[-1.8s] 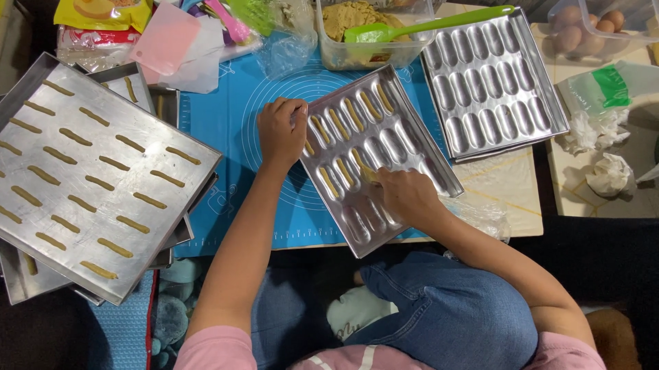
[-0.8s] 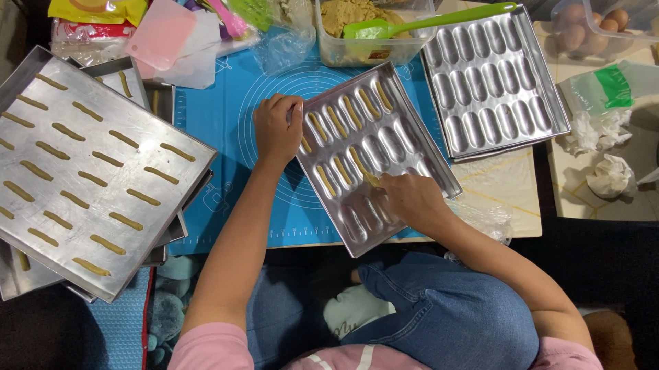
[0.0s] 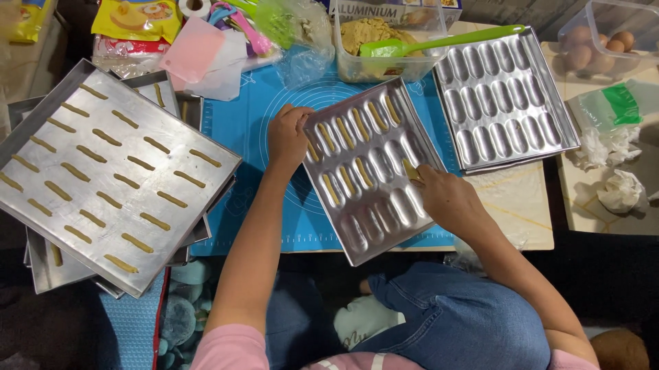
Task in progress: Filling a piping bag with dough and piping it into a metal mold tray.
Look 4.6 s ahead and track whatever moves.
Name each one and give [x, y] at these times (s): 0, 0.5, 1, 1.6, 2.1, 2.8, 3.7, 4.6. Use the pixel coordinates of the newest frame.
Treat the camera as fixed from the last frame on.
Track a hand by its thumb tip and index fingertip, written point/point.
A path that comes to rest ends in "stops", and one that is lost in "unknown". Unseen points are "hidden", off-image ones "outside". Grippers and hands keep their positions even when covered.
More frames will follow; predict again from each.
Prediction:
clear plastic piping bag of dough: [414, 174] [387, 179] [386, 177] [388, 176] [378, 177] [390, 165] [394, 174] [386, 175]
left hand: [298, 116]/[313, 114] [292, 114]/[305, 114] [292, 112]/[301, 108] [292, 109]/[302, 108] [291, 98]/[299, 116] [293, 96]/[300, 108] [295, 91]/[291, 110] [305, 97]/[305, 107]
right hand: [423, 182]/[420, 183] [390, 185]/[397, 189] [388, 183]/[399, 186] [389, 182]/[397, 189] [386, 186]/[392, 185] [392, 173]/[399, 174] [395, 178]/[401, 181] [393, 184]/[393, 180]

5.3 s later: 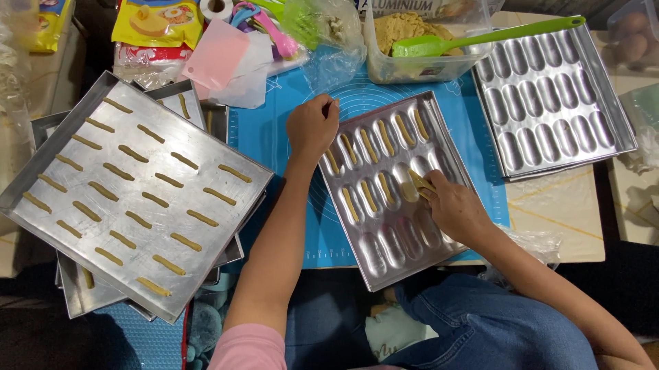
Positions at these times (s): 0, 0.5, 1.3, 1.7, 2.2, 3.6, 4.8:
clear plastic piping bag of dough: [422, 184] [414, 184] [408, 180] [408, 180] [409, 182] [412, 192] [415, 198]
right hand: [428, 190]/[427, 188] [419, 191]/[425, 193] [423, 183]/[420, 190] [424, 182]/[420, 190] [429, 184]/[420, 194] [433, 195]/[423, 200] [433, 202]/[424, 206]

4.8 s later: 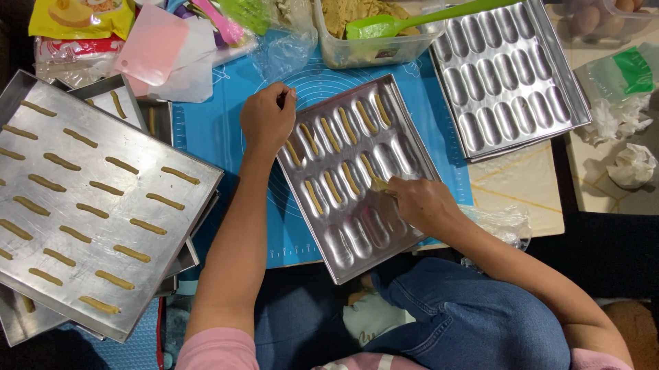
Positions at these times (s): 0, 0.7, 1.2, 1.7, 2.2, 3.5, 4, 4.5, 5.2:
clear plastic piping bag of dough: [381, 185] [387, 190] [414, 162] [395, 161] [388, 158] [389, 161] [391, 164] [393, 168] [393, 172]
right hand: [399, 188]/[391, 193] [407, 194]/[394, 195] [418, 171]/[406, 155] [400, 167]/[407, 174] [400, 164]/[399, 171] [406, 167]/[398, 172] [407, 171]/[401, 176] [412, 174]/[405, 181] [417, 180]/[409, 186]

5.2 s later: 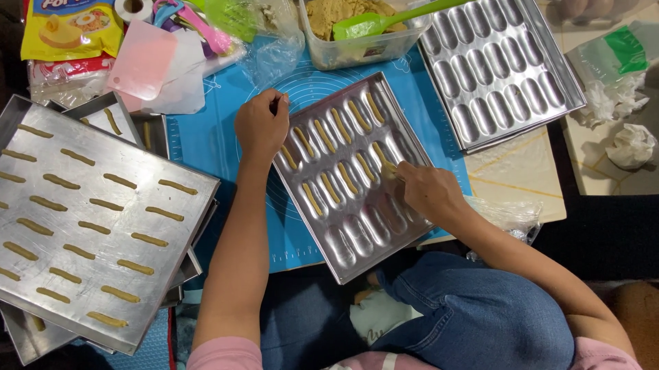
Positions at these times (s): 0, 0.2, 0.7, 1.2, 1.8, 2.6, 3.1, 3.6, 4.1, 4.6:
clear plastic piping bag of dough: [391, 170] [392, 171] [394, 174] [395, 175] [397, 176] [420, 154] [421, 154] [416, 156] [410, 152] [401, 149]
left hand: [284, 98]/[286, 108] [284, 98]/[287, 109] [284, 98]/[287, 109] [283, 99]/[287, 109] [283, 98]/[286, 108] [298, 100]/[296, 105] [301, 115]/[300, 112] [301, 114]/[302, 111] stops
right hand: [415, 175]/[408, 182] [416, 176]/[409, 182] [417, 179]/[411, 185] [417, 182]/[409, 185] [417, 183]/[408, 184] [429, 167]/[418, 151] [430, 163]/[413, 154] [424, 171]/[408, 169] [412, 159]/[420, 158] [409, 155]/[408, 158]

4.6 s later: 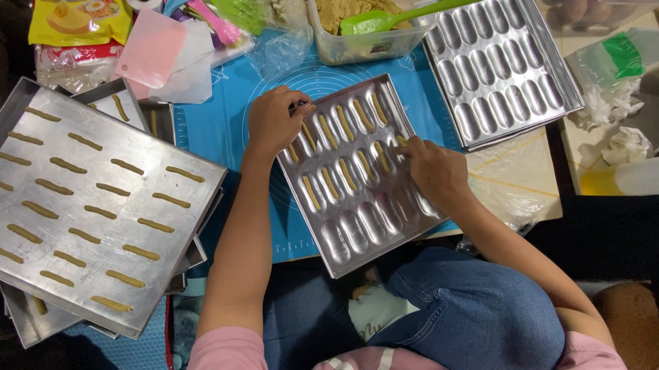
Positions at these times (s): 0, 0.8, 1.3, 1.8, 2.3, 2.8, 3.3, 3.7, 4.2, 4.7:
clear plastic piping bag of dough: [406, 145] [402, 144] [403, 146] [404, 151] [405, 154] [408, 158] [409, 162] [412, 164] [414, 165] [428, 158]
right hand: [414, 151]/[413, 154] [414, 143]/[403, 158] [419, 154]/[413, 171] [423, 161]/[422, 173] [423, 153]/[417, 163] [427, 154]/[422, 170] [436, 161]/[436, 183] [436, 164]/[438, 185] [433, 167]/[434, 188] [429, 164]/[429, 163]

